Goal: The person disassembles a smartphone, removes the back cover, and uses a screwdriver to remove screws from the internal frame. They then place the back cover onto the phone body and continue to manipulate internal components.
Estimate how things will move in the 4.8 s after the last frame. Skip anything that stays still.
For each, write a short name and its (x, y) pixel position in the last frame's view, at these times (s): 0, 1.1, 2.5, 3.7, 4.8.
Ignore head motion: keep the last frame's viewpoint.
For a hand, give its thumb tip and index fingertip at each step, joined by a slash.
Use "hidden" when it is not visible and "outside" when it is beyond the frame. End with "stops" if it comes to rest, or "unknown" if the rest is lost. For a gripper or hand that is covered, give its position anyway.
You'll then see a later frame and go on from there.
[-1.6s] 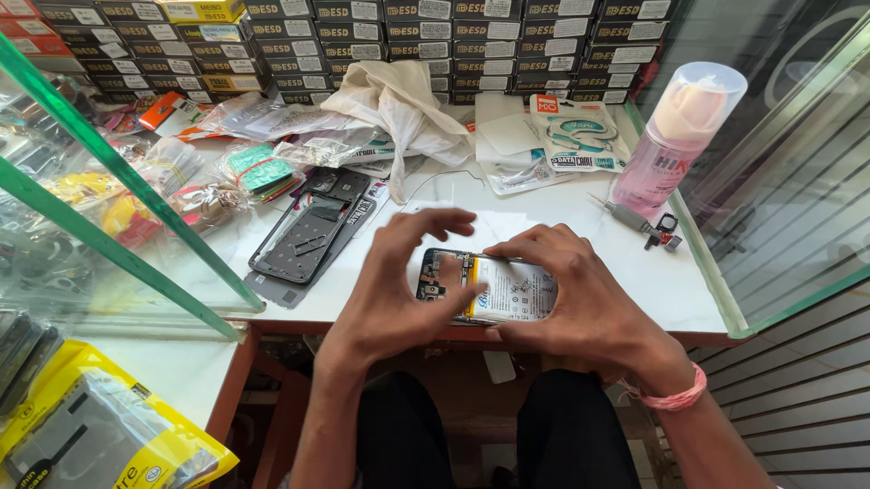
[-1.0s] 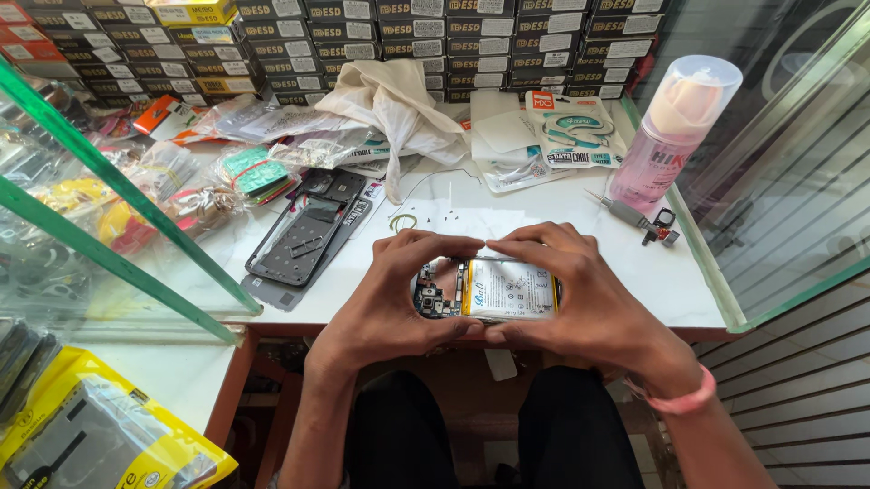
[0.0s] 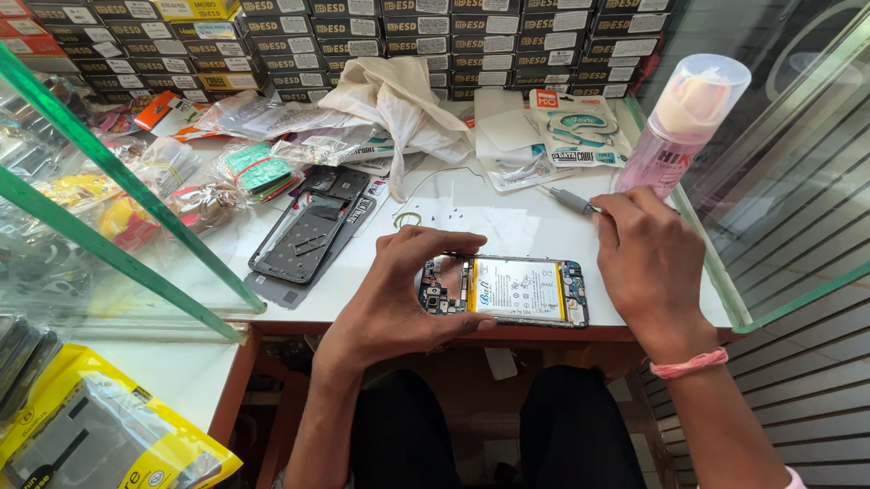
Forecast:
small black phone speaker module: hidden (635, 303) (584, 293) (573, 296) (570, 295)
right hand: (601, 217)/(600, 201) (635, 344)/(647, 299) (588, 275)/(580, 254) (591, 322)/(586, 299) (584, 318)/(579, 277)

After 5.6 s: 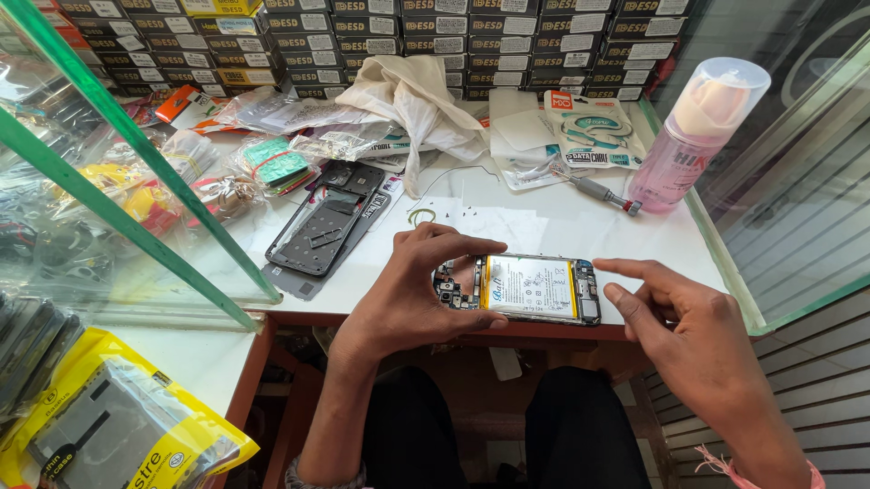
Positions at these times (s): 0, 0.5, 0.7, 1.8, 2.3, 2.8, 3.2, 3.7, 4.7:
gray precision screwdriver: (594, 190) (594, 190) (594, 190) (594, 190) (594, 190) (590, 201) (611, 214) (622, 216) (543, 143)
left hand: (502, 334)/(502, 251) (502, 334)/(502, 249) (500, 335)/(501, 254) (449, 229)/(452, 223) (450, 229)/(453, 224) (453, 233)/(453, 226) (455, 237)/(455, 227) (421, 213)/(431, 208) (424, 217)/(432, 218)
right hand: (606, 295)/(600, 265) (589, 302)/(590, 277) (596, 306)/(593, 280) (621, 220)/(633, 235) (618, 216)/(640, 190) (616, 217)/(625, 206) (641, 199)/(642, 197) (662, 195)/(642, 202) (527, 155)/(546, 81)

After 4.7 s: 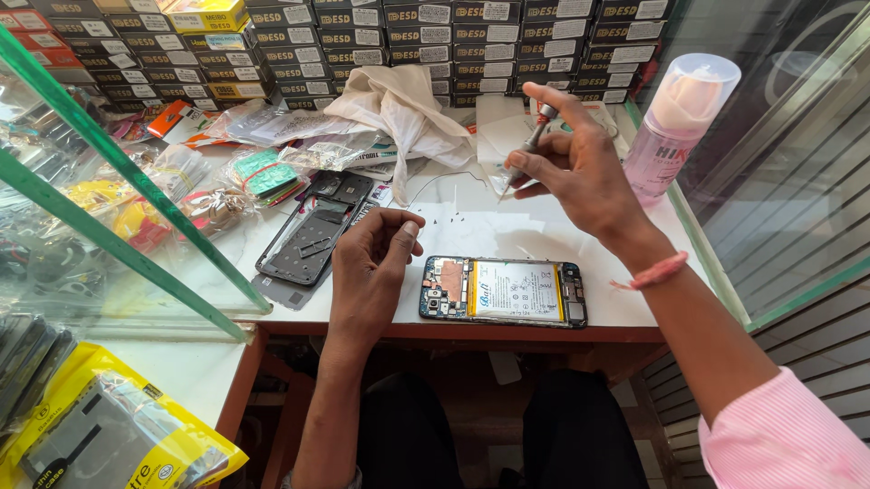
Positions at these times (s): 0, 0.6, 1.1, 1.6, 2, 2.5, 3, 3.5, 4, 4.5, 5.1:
opened smartphone with exposed battery: (502, 291) (502, 274) stops
gray precision screwdriver: (527, 148) (500, 162) (494, 169) (501, 163) (609, 188) (634, 210) (635, 213) (635, 213) (630, 211) (617, 211) (613, 211)
left hand: (412, 225)/(421, 225) (492, 305)/(480, 262) (489, 299)/(471, 258) (490, 303)/(469, 259) (482, 257)/(462, 234) (468, 241)/(467, 233) (555, 292)/(563, 272) (545, 296)/(569, 265) (538, 302)/(578, 286) stops
right hand: (513, 160)/(529, 87) (489, 168)/(504, 109) (489, 174)/(498, 117) (495, 160)/(506, 110) (603, 186)/(626, 146) (635, 207)/(662, 172) (631, 211)/(657, 172) (634, 211)/(658, 168) (622, 216)/(652, 162) (601, 227)/(641, 145) (595, 230)/(634, 143)

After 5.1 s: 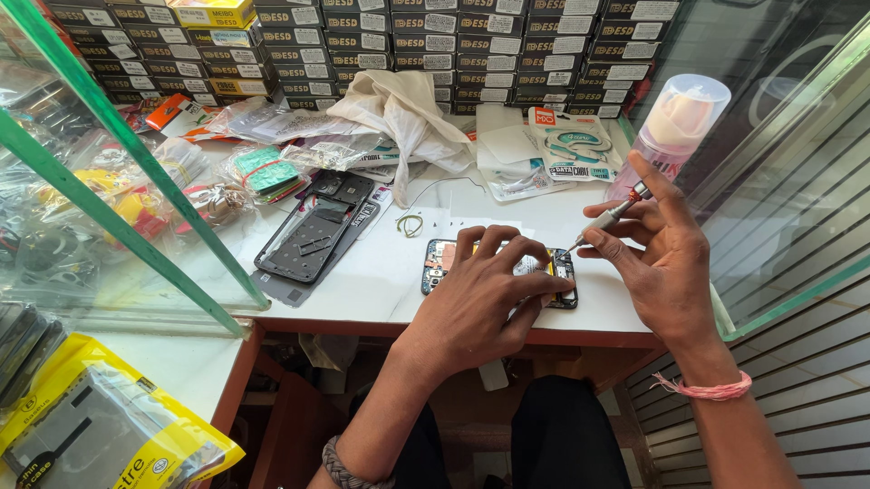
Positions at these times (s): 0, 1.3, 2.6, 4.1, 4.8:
gray precision screwdriver: (608, 219) (620, 221) (609, 225) (612, 232) (621, 252)
left hand: (532, 301)/(568, 291) (536, 292)/(562, 255) (551, 275)/(535, 249) (399, 219)/(395, 215) (377, 219)/(383, 199)
right hand: (589, 237)/(628, 157) (612, 226)/(647, 167) (604, 230)/(635, 166) (609, 229)/(633, 187) (602, 239)/(627, 203)

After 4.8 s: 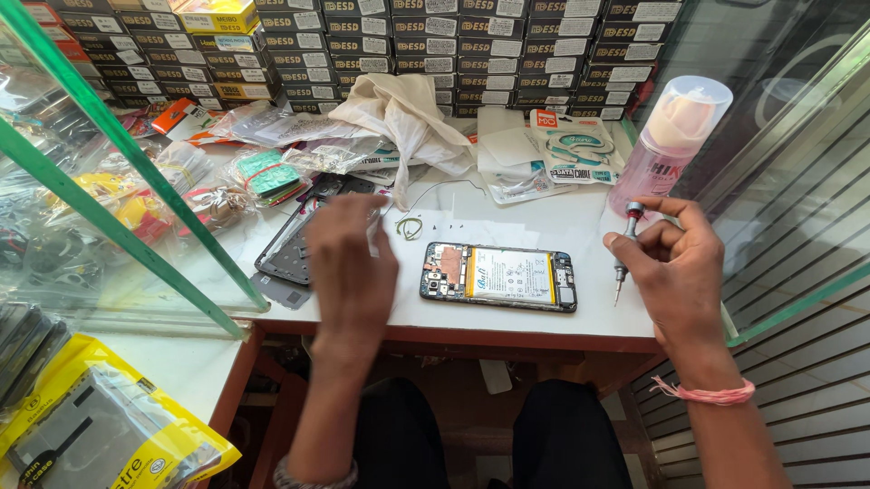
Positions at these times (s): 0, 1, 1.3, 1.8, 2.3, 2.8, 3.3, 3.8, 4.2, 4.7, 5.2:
black phone back frame with camera cover: (307, 231) (344, 226) (390, 217) (455, 192) (453, 176) (554, 176) (590, 171) (546, 245) (526, 253) (502, 259) (505, 261)
left hand: (379, 220)/(385, 201) (369, 235)/(316, 201) (389, 235)/(340, 203) (426, 231)/(415, 192) (400, 203)/(443, 187) (493, 182)/(540, 198) (532, 188)/(559, 204) (495, 308)/(489, 204) (410, 214)/(421, 175) (425, 224)/(443, 199) (430, 225)/(445, 202)
right hand: (606, 240)/(631, 204) (583, 246)/(616, 205) (583, 243)/(619, 206) (584, 240)/(618, 207) (581, 238)/(616, 204) (664, 168)/(581, 145) (672, 123)/(564, 121) (526, 287)/(523, 204) (497, 298)/(491, 213) (474, 306)/(465, 230) (462, 294)/(466, 229)

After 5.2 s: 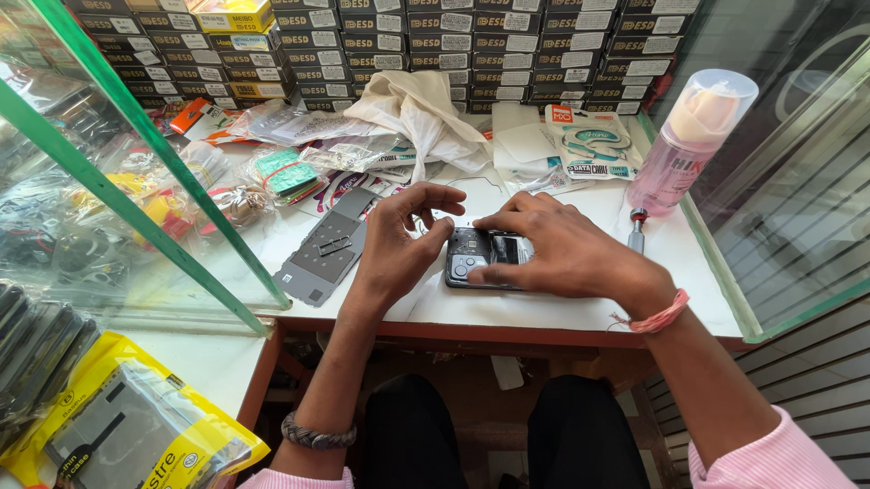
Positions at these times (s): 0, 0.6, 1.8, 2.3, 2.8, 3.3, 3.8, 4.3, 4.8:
opened smartphone with exposed battery: (521, 261) (521, 261) (524, 264) (523, 267) (518, 265) (528, 241) (563, 213) (521, 213) (519, 230)
black phone back frame with camera cover: (521, 259) (525, 260) (525, 261) (525, 256) (431, 151) (416, 180) stops
left hand: (445, 224)/(460, 200) (457, 232)/(467, 214) (496, 304)/(504, 244) (498, 292)/(500, 233) (434, 186)/(388, 154) (435, 200)/(409, 168) (552, 218)/(548, 201) (527, 203)/(523, 192) (519, 206)/(529, 214)
right hand: (477, 292)/(480, 227) (500, 293)/(505, 206) (549, 302)/(526, 232) (547, 298)/(533, 220) (530, 299)/(541, 215) (518, 274)/(548, 207) (610, 202)/(533, 180) (585, 242)/(587, 211) (615, 257)/(661, 246)

